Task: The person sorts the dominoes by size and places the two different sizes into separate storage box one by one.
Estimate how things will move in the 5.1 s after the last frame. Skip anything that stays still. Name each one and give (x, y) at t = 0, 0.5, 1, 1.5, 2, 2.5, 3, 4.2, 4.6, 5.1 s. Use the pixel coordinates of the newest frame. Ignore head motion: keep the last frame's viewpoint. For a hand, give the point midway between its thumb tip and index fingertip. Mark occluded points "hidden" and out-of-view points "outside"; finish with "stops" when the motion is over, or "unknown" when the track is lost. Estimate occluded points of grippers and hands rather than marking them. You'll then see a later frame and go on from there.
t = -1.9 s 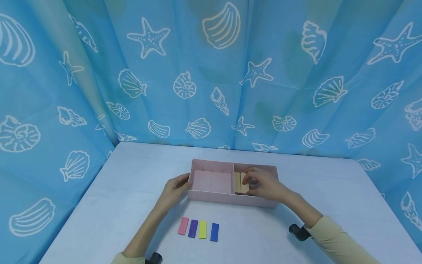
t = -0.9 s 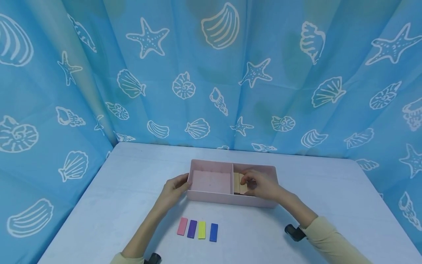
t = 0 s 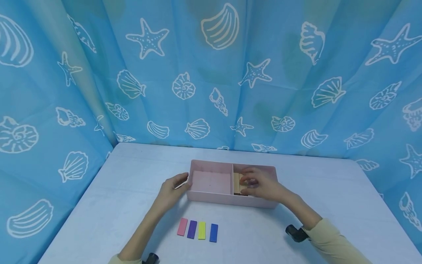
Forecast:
pink domino: (182, 227) (182, 227) (182, 227) (182, 227) (182, 227) (182, 228) (183, 228) (206, 200) (217, 184) (223, 180)
left hand: (194, 176) (189, 183) (193, 219) (190, 226) (190, 226) (190, 226) (190, 227) (211, 200) (222, 187) (229, 180)
right hand: (243, 184) (258, 167) (277, 169) (275, 175) stops

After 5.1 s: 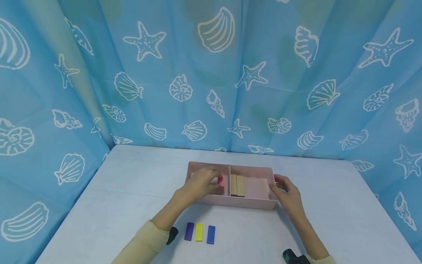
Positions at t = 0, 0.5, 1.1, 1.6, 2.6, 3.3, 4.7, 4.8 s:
left hand: (226, 182) (229, 181) (230, 183) (230, 183) (222, 183) (203, 207) (194, 232) (194, 232)

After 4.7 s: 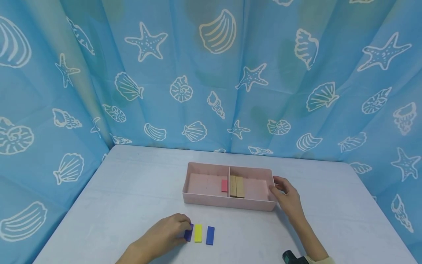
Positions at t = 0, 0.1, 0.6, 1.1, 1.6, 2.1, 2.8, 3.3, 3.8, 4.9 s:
purple domino: (189, 232) (189, 233) (189, 233) (189, 229) (197, 216) (208, 193) (217, 182) stops
left hand: (193, 233) (193, 233) (194, 233) (195, 229) (201, 217) (212, 195) (223, 182) stops

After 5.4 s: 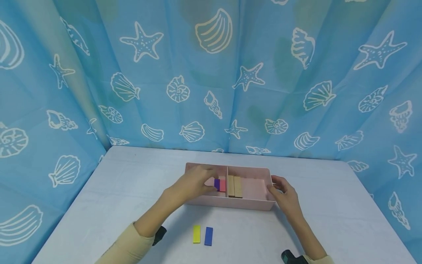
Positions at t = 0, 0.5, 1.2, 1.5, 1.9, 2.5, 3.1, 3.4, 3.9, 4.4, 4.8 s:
yellow domino: (196, 234) (196, 234) (196, 234) (197, 234) (197, 234) (197, 231) (209, 208) (215, 192) (219, 183) (222, 182) (222, 184)
left hand: (221, 183) (211, 205) (200, 234) (201, 235) (201, 235) (201, 232) (212, 211) (218, 195) (222, 184) (225, 183) (226, 184)

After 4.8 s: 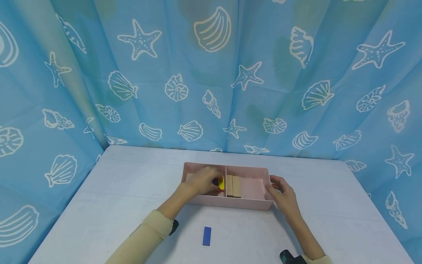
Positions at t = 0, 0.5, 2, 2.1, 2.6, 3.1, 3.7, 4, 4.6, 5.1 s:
left hand: (225, 183) (225, 183) (219, 184) (217, 186) (217, 207) (212, 232) (211, 236) (213, 238) (212, 240) (210, 240)

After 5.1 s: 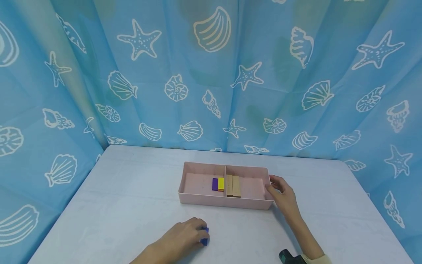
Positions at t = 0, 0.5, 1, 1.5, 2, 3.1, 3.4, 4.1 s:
blue domino: (204, 236) (204, 235) (205, 221) (208, 196) (212, 183) (215, 184) stops
left hand: (210, 239) (208, 237) (209, 223) (212, 199) (217, 186) (221, 184) stops

